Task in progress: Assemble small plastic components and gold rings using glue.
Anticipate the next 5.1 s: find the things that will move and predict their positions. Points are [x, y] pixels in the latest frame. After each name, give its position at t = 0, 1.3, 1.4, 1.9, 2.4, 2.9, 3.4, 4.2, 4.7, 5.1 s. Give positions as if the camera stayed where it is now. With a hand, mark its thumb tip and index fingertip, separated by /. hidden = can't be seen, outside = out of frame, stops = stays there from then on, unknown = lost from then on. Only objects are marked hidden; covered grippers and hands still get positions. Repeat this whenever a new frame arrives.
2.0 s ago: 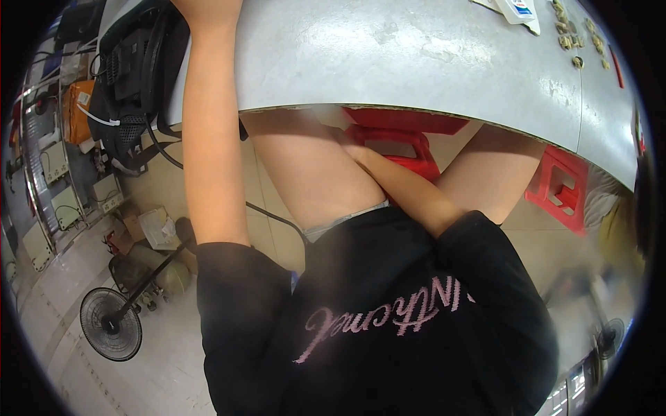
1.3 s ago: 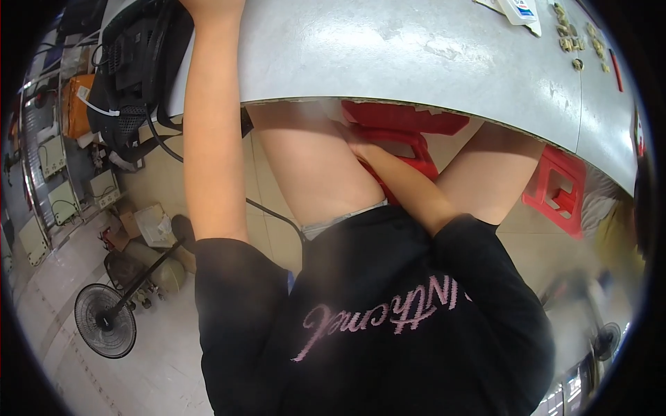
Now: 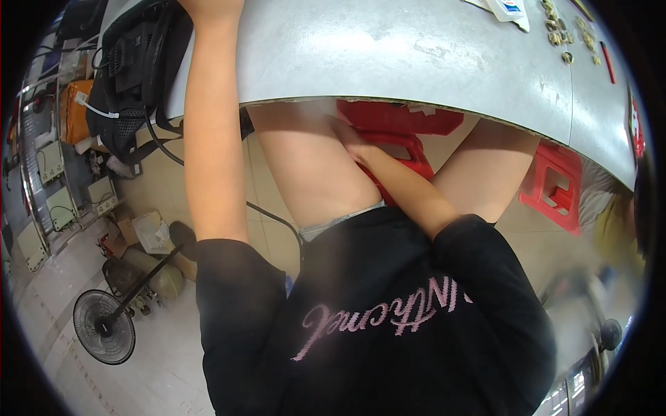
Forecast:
black C-shaped plastic piece: hidden hidden hidden hidden hidden outside hidden hidden [509, 11] outside
right hand: [320, 120]/[309, 119] [345, 162]/[343, 139] [348, 162]/[348, 142] [387, 97]/[387, 95] [399, 194]/[401, 185] [522, 35]/[536, 22] [497, 23]/[512, 3] unknown

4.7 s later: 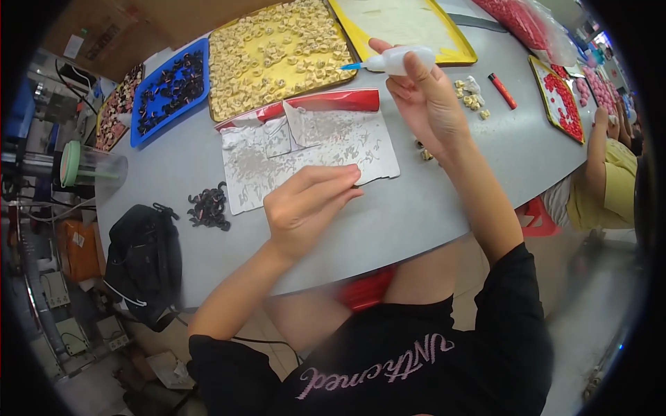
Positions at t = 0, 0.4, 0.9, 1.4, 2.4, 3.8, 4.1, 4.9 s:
white glue bottle with blue nozzle: [404, 60] [394, 80] [374, 103] [362, 114] [373, 113] [361, 124] [371, 117] [377, 117]
black C-shaped plastic piece: [357, 185] [336, 168] [341, 170] [340, 172] [349, 173] [348, 177] [352, 178] [353, 178]
left hand: [350, 193]/[356, 172] [345, 178]/[300, 129] [350, 179]/[303, 136] [347, 180]/[302, 143] [355, 183]/[313, 142] [352, 188]/[313, 144] [354, 188]/[317, 144] [359, 187]/[322, 147]
right hand: [409, 52]/[384, 53] [428, 56]/[384, 72] [394, 76]/[360, 87] [407, 100]/[358, 81] [404, 92]/[362, 78] [422, 88]/[374, 81] [391, 76]/[371, 84] [403, 74]/[365, 73]

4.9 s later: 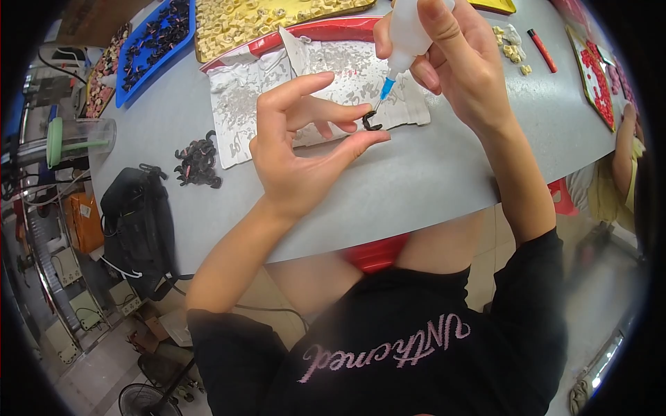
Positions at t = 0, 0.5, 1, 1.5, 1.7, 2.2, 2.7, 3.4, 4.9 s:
white glue bottle with blue nozzle: [412, 27] outside [395, 105] [380, 105] [380, 105] [380, 105] [380, 105] hidden hidden
black C-shaped plastic piece: [369, 122] [281, 74] [307, 87] [328, 83] [329, 82] [308, 77] [309, 81] [329, 109] [360, 153]
pale gold ring piece: hidden hidden hidden hidden hidden [331, 55] [318, 75] [338, 105] [367, 154]
left hand: [376, 135]/[327, 81] [302, 85]/[220, 66] [320, 98]/[256, 69] [341, 94]/[284, 64] [342, 95]/[286, 62] [324, 90]/[251, 61] [328, 94]/[251, 64] [343, 116]/[275, 105] [364, 147]/[349, 136]

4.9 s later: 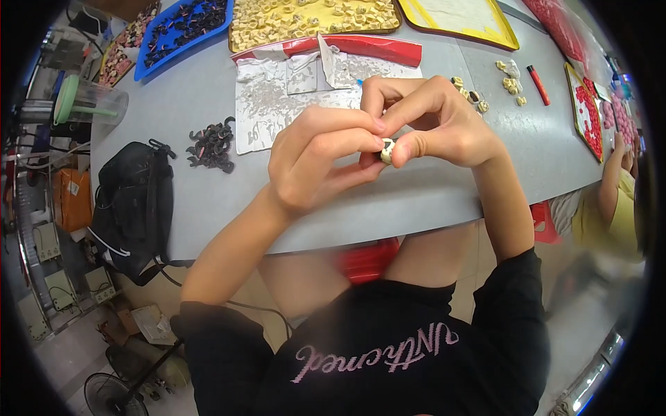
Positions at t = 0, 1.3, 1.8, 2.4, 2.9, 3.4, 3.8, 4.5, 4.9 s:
black C-shaped plastic piece: [382, 150] [362, 128] [360, 131] [360, 127] [364, 127] [367, 129] [374, 136] [371, 130] [433, 37]
pale gold ring piece: [388, 152] [372, 128] [368, 130] [367, 127] [371, 127] [377, 130] [381, 138] [376, 131] [438, 38]
left hand: [382, 149]/[378, 132] [369, 131]/[365, 109] [370, 134]/[360, 116] [374, 133]/[355, 117] [370, 131]/[359, 114] [370, 131]/[356, 114] [373, 137]/[372, 128] [371, 134]/[372, 117] [364, 112]/[343, 86]
right hand: [393, 170]/[370, 147] [376, 134]/[356, 138] [373, 135]/[355, 142] [371, 135]/[357, 136] [372, 136]/[361, 138] [379, 138]/[361, 137] [390, 151]/[362, 142] [379, 141]/[369, 139] [439, 51]/[438, 42]

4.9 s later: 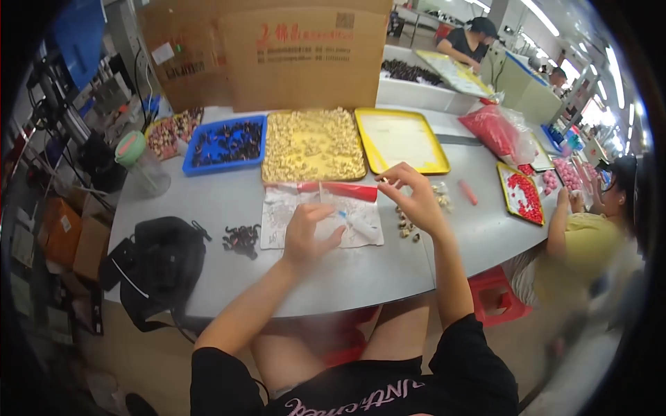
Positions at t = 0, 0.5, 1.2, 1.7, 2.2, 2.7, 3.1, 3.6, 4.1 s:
white glue bottle with blue nozzle: [363, 228] [363, 228] [359, 224] [374, 215] [396, 193] [381, 178] [374, 187] [364, 197] [362, 199]
black C-shaped plastic piece: hidden hidden [228, 252] [223, 250] [280, 246] [345, 239] [338, 236] [341, 239] [342, 241]
left hand: [340, 228]/[330, 211] [296, 192]/[294, 190] [234, 250]/[222, 237] [229, 251]/[222, 248] [259, 243]/[260, 231] [341, 243]/[347, 232] [343, 246]/[337, 230] [347, 251]/[332, 226] [348, 252]/[332, 226]
right hand: [382, 188]/[383, 182] [390, 216]/[390, 198] [362, 230]/[363, 211] [377, 217]/[376, 204] [405, 190]/[397, 181] [401, 162]/[382, 170] [390, 175]/[371, 180] [372, 184]/[366, 185] [370, 186]/[366, 187]

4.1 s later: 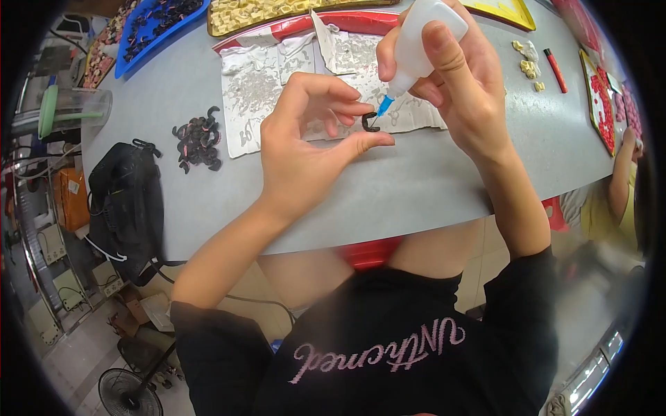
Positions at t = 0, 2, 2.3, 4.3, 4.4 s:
white glue bottle with blue nozzle: [423, 42] [430, 42] [431, 40] outside outside
black C-shaped plastic piece: [368, 122] [374, 127] [372, 128] [322, 94] [324, 94]
left hand: [382, 142]/[348, 94] [389, 144]/[351, 98] [386, 145]/[348, 99] [355, 107]/[309, 76] [348, 105]/[302, 78]
right hand: [441, 13]/[422, 18] [438, 6]/[423, 11] [436, 1]/[414, 18] outside outside

